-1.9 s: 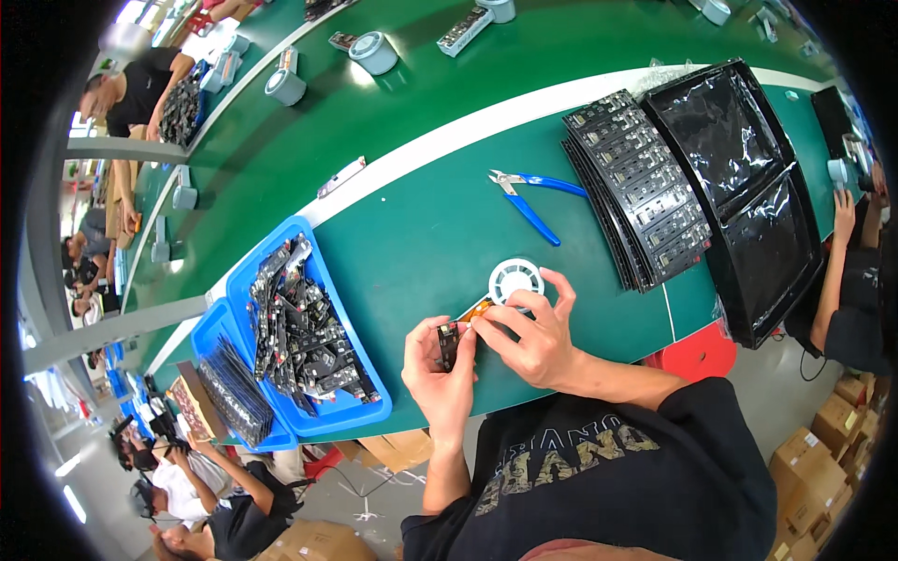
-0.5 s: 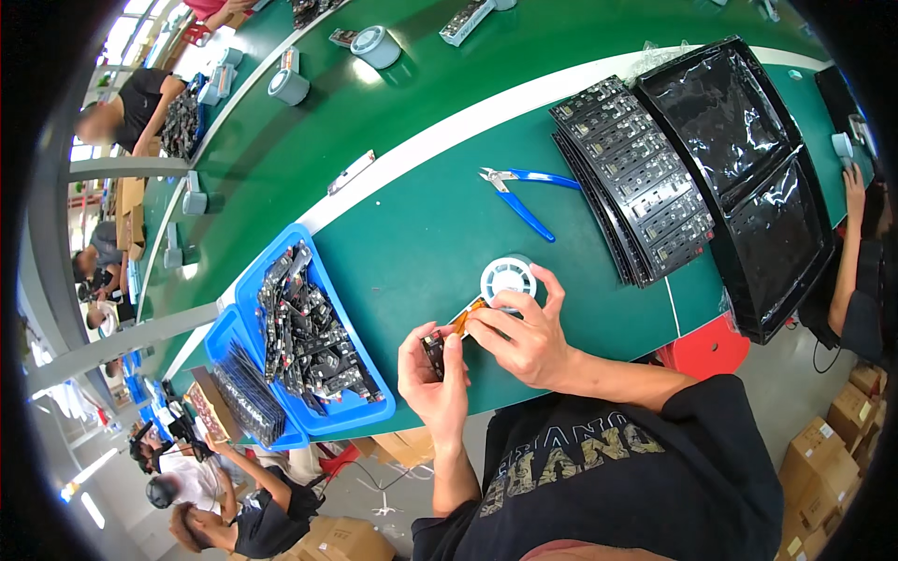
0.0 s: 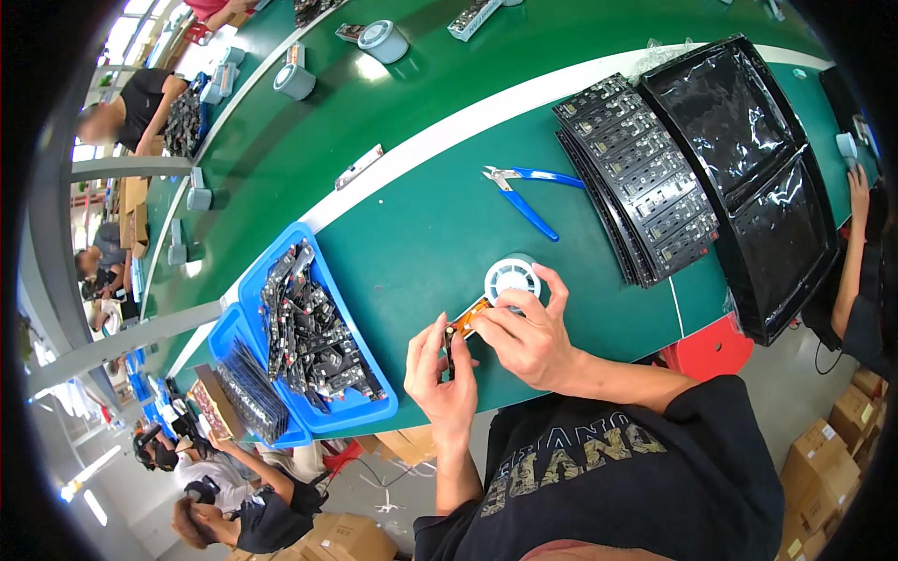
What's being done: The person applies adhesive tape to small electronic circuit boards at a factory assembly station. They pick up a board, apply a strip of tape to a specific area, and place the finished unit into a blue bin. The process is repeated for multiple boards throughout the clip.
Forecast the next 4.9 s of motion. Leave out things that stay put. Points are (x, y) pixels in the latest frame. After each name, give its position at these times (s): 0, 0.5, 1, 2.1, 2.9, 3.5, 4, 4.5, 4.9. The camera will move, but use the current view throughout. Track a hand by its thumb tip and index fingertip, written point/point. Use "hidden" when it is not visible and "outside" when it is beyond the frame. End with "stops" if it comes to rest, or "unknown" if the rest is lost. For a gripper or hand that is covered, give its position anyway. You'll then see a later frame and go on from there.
small black circuit board: (449, 353) (456, 354) (456, 347) (460, 343) (454, 338) (457, 337) (464, 336) (466, 338) (468, 345)
left hand: (457, 335)/(445, 312) (463, 338)/(453, 320) (463, 338)/(457, 320) (469, 336)/(460, 324) (463, 333)/(446, 314) (463, 325)/(456, 310) (471, 325)/(462, 308) (473, 326)/(463, 307) (471, 327)/(443, 301)

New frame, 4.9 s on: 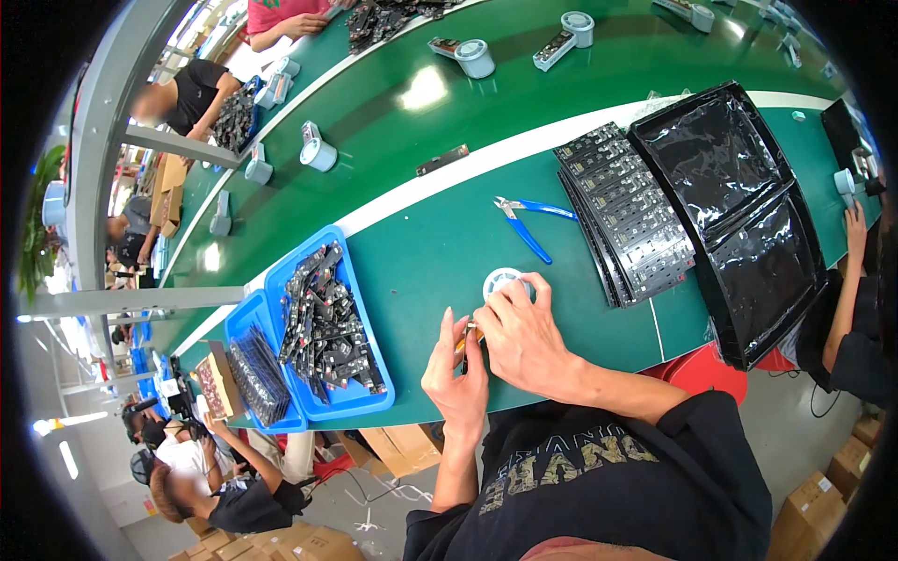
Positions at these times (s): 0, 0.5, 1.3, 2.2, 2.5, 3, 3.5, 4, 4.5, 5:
small black circuit board: (464, 348) (465, 346) (465, 341) (466, 334) (460, 341) (460, 332) (479, 327) (487, 321) (471, 324) (470, 323)
left hand: (470, 333)/(448, 305) (469, 334)/(453, 308) (471, 337)/(445, 323) (470, 330)/(451, 339) (450, 316)/(440, 315) (474, 329)/(459, 308) (487, 330)/(477, 312) (494, 325)/(485, 309) (475, 322)/(462, 304) (476, 323)/(460, 304)
right hand: (487, 333)/(485, 320) (484, 333)/(485, 323) (490, 333)/(484, 323) (489, 327)/(485, 321) (496, 320)/(496, 314) (500, 319)/(501, 315) (501, 316)/(497, 304) (531, 333)/(523, 318) (522, 343)/(501, 317) (503, 340)/(492, 311)

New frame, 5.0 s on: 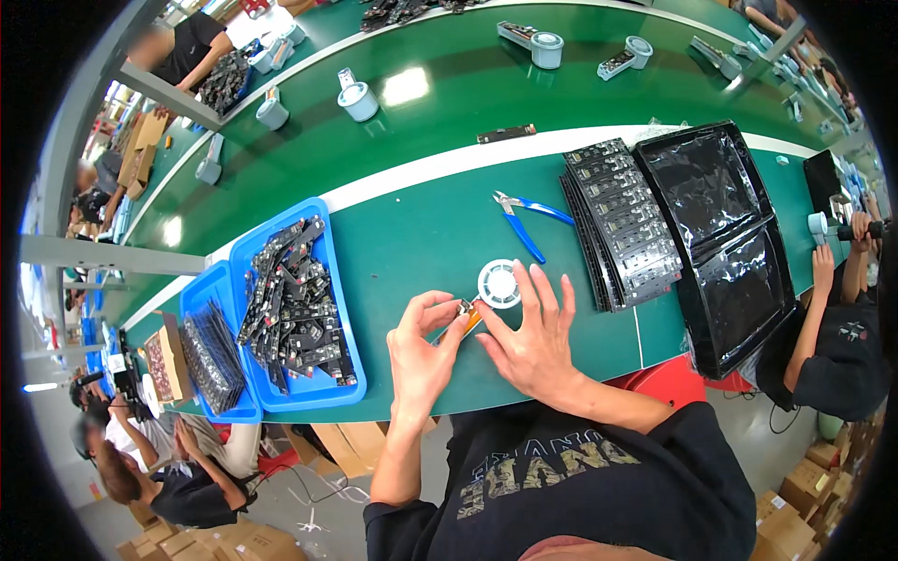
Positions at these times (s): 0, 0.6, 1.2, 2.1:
right hand: (485, 337)/(479, 306) (490, 353)/(481, 307) (483, 345)/(480, 307) (506, 332)/(489, 304)

